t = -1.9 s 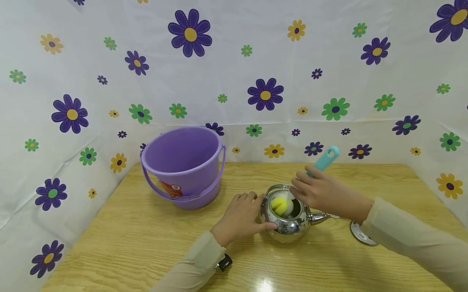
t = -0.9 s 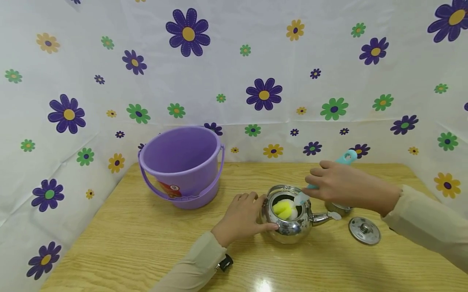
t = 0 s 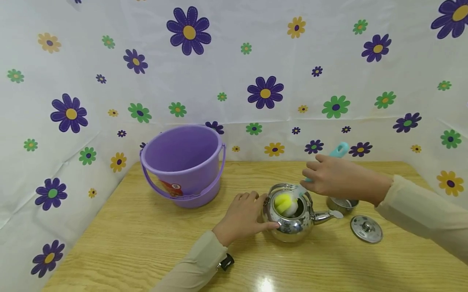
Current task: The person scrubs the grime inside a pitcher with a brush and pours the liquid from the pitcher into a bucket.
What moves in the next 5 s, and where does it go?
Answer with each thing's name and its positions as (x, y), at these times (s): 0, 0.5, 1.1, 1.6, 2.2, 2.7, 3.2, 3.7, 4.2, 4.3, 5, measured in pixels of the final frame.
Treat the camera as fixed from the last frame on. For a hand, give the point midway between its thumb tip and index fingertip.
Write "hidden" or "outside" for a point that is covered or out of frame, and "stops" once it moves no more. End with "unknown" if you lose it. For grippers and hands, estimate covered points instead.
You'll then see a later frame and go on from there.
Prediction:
sponge brush with turquoise handle: (312, 179) (309, 182) (308, 179) (306, 180) (293, 186) (291, 183) (308, 187) (308, 195) (286, 193) (286, 190) (296, 176)
right hand: (300, 179) (293, 184) (297, 180) (291, 182) (285, 185) (282, 187) (293, 189) (290, 194) (282, 186) (281, 184) (286, 177)

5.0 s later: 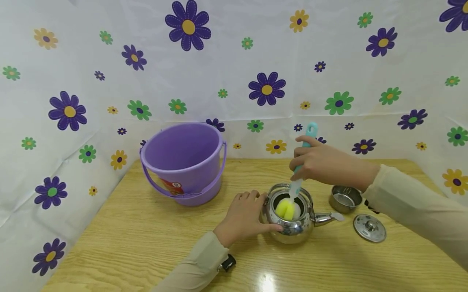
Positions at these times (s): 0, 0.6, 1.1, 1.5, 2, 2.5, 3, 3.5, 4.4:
sponge brush with turquoise handle: (299, 174) (308, 178) (301, 182) (300, 184) (305, 174) (308, 175) (296, 179) (295, 173) (315, 180)
right hand: (288, 175) (293, 181) (288, 181) (289, 179) (295, 175) (294, 178) (288, 176) (286, 175) (298, 183)

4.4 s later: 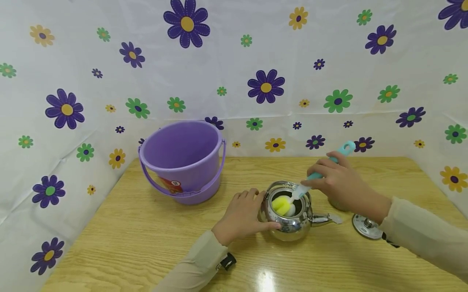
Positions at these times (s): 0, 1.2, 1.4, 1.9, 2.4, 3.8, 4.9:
sponge brush with turquoise handle: (314, 178) (285, 176) (288, 171) (292, 170) (303, 171) (300, 186) (300, 173)
right hand: (297, 181) (280, 175) (280, 171) (281, 175) (290, 177) stops

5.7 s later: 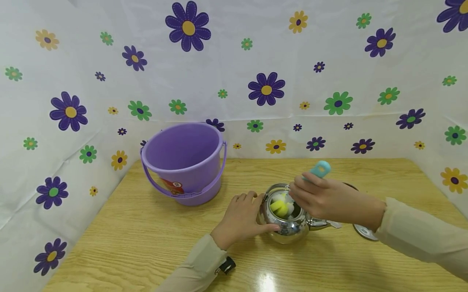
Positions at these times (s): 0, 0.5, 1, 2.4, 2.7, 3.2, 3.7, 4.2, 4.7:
sponge brush with turquoise handle: (300, 188) (292, 188) (299, 177) (287, 180) (303, 176) (322, 195) (302, 199) (287, 182) (303, 179)
right hand: (288, 183) (284, 181) (290, 182) (282, 182) (290, 182) (302, 191) (293, 193) (281, 182) (291, 184)

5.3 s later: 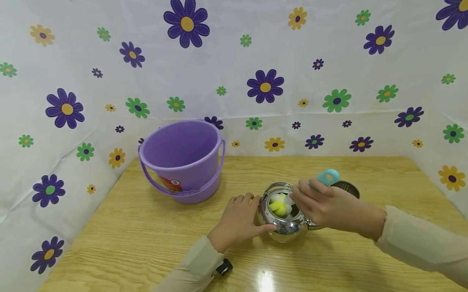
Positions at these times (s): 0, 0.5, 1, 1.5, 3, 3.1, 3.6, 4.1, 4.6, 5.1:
sponge brush with turquoise handle: (303, 192) (301, 190) (296, 179) (302, 178) (297, 175) (299, 176) (308, 183) (305, 185) (305, 177) (299, 181)
right hand: (288, 188) (288, 184) (289, 181) (290, 183) (288, 181) (289, 181) (293, 184) (292, 179) (294, 183) (285, 183)

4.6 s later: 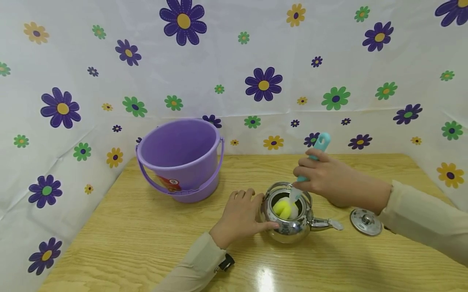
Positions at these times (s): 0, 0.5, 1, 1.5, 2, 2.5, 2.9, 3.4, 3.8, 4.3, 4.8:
sponge brush with turquoise handle: (303, 176) (297, 180) (291, 184) (293, 189) (288, 178) (306, 180) (305, 191) (286, 184) (292, 173) (308, 180) (296, 189)
right hand: (293, 182) (283, 182) (280, 180) (281, 182) (282, 181) (291, 184) (288, 188) (279, 181) (281, 179) (291, 183) (283, 183)

